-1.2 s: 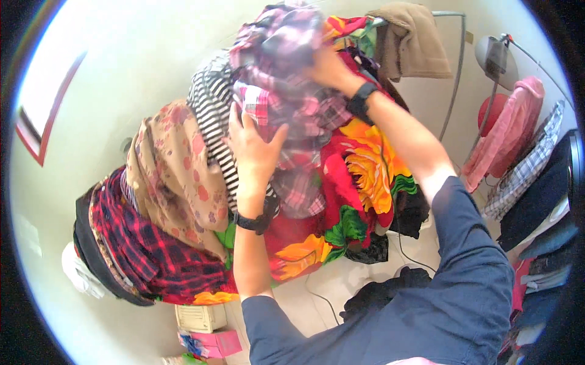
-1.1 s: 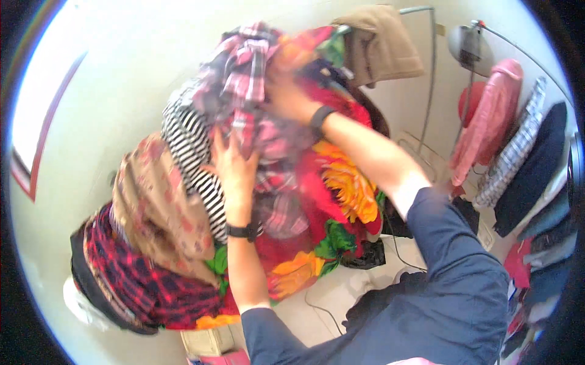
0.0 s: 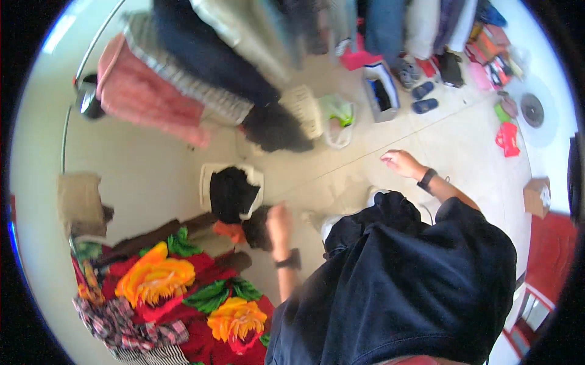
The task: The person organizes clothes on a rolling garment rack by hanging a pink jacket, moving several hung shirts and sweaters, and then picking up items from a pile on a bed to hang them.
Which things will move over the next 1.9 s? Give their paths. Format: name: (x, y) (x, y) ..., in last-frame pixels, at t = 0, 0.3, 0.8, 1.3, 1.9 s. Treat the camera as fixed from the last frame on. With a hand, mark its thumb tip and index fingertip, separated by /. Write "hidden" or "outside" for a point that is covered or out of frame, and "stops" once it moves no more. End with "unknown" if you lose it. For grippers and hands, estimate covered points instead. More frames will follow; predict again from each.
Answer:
left hand: (287, 214)/(284, 206) (407, 162)/(407, 156) (464, 97)/(464, 95) (481, 41)/(480, 38) unknown
right hand: (385, 164)/(382, 160) (417, 162)/(414, 161) (475, 78)/(472, 74) unknown

